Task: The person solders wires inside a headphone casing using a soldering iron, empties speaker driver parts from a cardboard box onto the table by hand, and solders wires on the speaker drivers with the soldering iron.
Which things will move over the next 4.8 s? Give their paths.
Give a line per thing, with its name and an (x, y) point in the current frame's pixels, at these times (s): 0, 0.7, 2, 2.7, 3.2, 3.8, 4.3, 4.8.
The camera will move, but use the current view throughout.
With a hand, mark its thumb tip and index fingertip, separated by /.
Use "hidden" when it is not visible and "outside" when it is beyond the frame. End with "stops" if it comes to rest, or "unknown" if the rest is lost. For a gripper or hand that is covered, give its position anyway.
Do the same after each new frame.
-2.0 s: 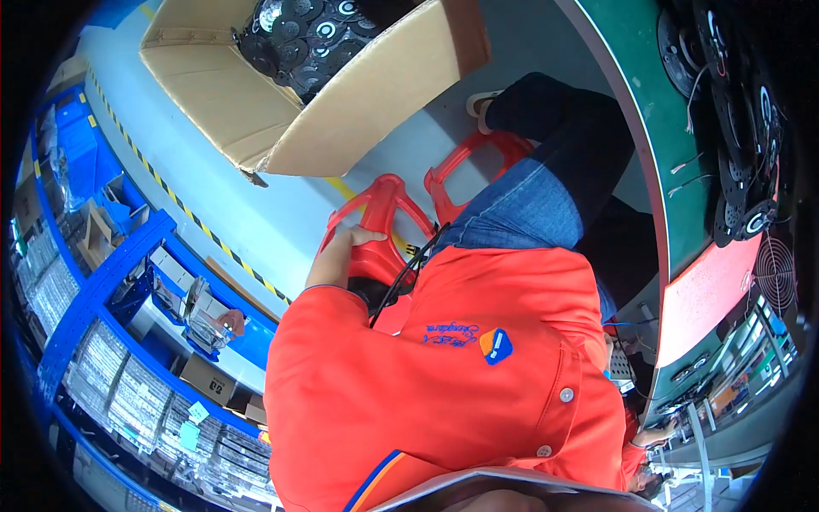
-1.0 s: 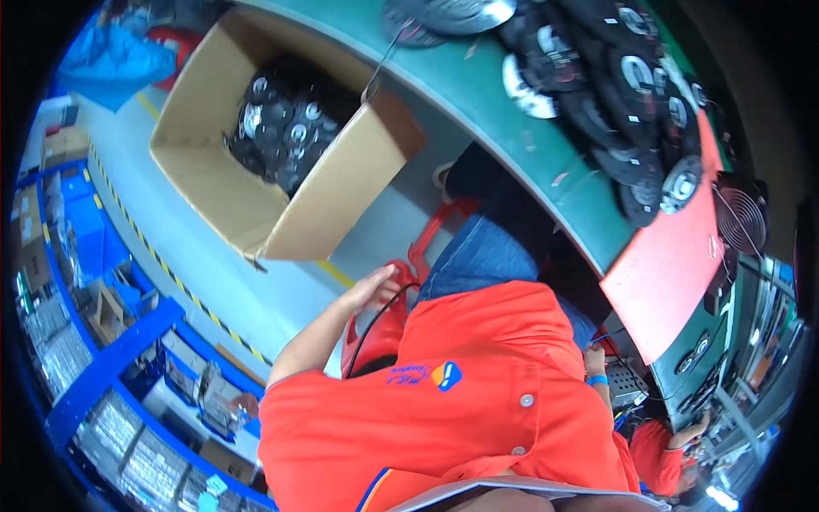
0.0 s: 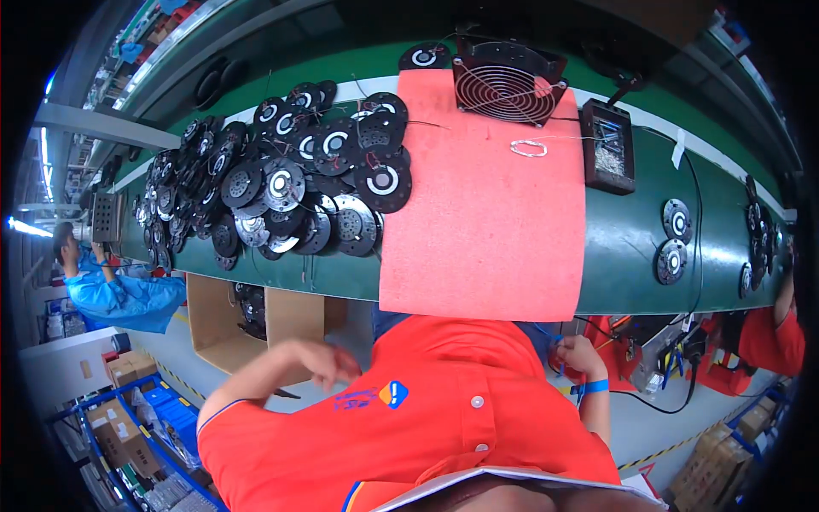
round black speaker driver with wires: (671, 261) (671, 261) (520, 265) (511, 255) (508, 256) (512, 249) (503, 245) (494, 244)
left hand: (356, 384)/(357, 381) (429, 228)/(442, 226) (538, 236)/(547, 218) (537, 231)/(540, 228) (540, 231)/(541, 227) (540, 213)/(542, 212) (540, 218)/(538, 217) (540, 218)/(536, 216)
right hand: (559, 345)/(562, 352) (685, 370)/(678, 371) (535, 250)/(536, 243) (559, 236)/(560, 215) (556, 221)/(552, 215) (556, 224)/(553, 218) (557, 222)/(559, 215) (606, 243)/(605, 241)

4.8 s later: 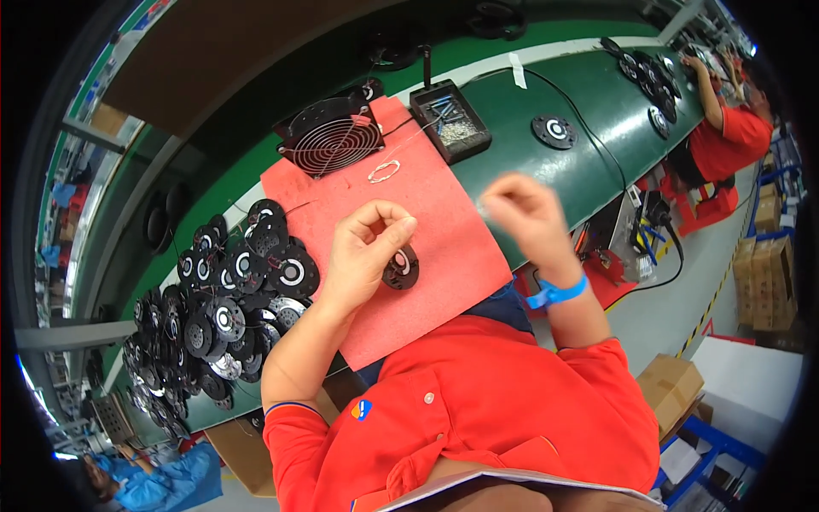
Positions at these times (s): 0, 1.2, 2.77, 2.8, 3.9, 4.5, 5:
round black speaker driver with wires: (399, 266) (375, 248) (416, 208) stops
black-handled soldering iron: (657, 209) (647, 206) (526, 127) (524, 127) (513, 127) stops
left hand: (413, 224)/(411, 224) (400, 211)/(391, 209) (443, 148)/(437, 150) (444, 148)/(438, 149) (442, 151)/(436, 153) stops
right hand: (487, 201)/(486, 201) (661, 209)/(655, 220) (524, 149)/(529, 141) (524, 149)/(529, 145) (507, 153)/(510, 150) (507, 152)/(508, 150) (510, 146)/(511, 148)

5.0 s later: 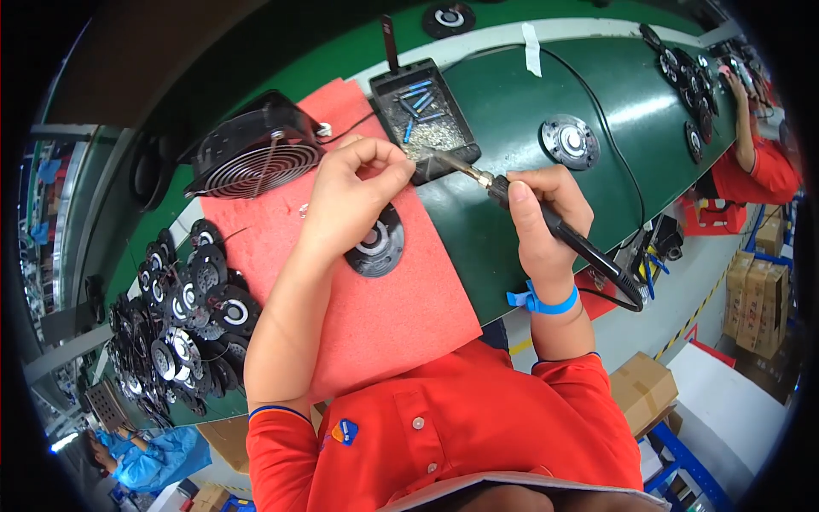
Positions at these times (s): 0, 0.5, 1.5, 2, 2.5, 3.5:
round black speaker driver with wires: (372, 239) (324, 291) (307, 293) stops
black-handled soldering iron: (522, 202) (418, 273) (398, 268) stops
left hand: (409, 164)/(403, 169) (286, 248)/(290, 250) (280, 244)/(285, 248) unknown
right hand: (512, 184)/(512, 183) (406, 268)/(408, 243) (386, 267)/(391, 247) stops

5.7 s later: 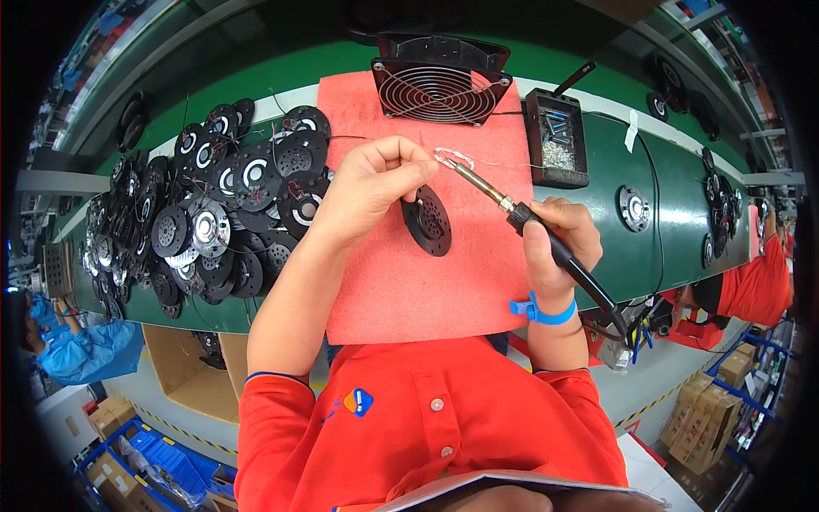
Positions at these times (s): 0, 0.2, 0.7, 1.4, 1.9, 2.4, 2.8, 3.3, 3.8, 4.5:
round black speaker driver with wires: (426, 220) (426, 220) (427, 220) (427, 220) (427, 220) (434, 209) (425, 178) (421, 191) (421, 215) (408, 215)
black-handled soldering iron: (534, 228) (534, 228) (541, 227) (535, 228) (539, 227) (554, 225) (555, 229) (547, 238) (542, 235) (563, 218)
left hand: (432, 167)/(431, 169) (433, 166)/(431, 171) (433, 166)/(432, 171) (435, 165)/(431, 171) (432, 165)/(430, 172) (424, 160)/(419, 156) (418, 170)/(423, 170) (419, 169)/(425, 172) (418, 167)/(425, 166) (376, 226)/(363, 209)
right hand: (524, 222)/(534, 208) (524, 222)/(533, 210) (536, 222)/(544, 208) (523, 220)/(536, 208) (529, 222)/(542, 207) (554, 227)/(557, 206) (552, 230)/(557, 210) (542, 240)/(549, 219) (531, 232)/(546, 215) (571, 219)/(569, 203)

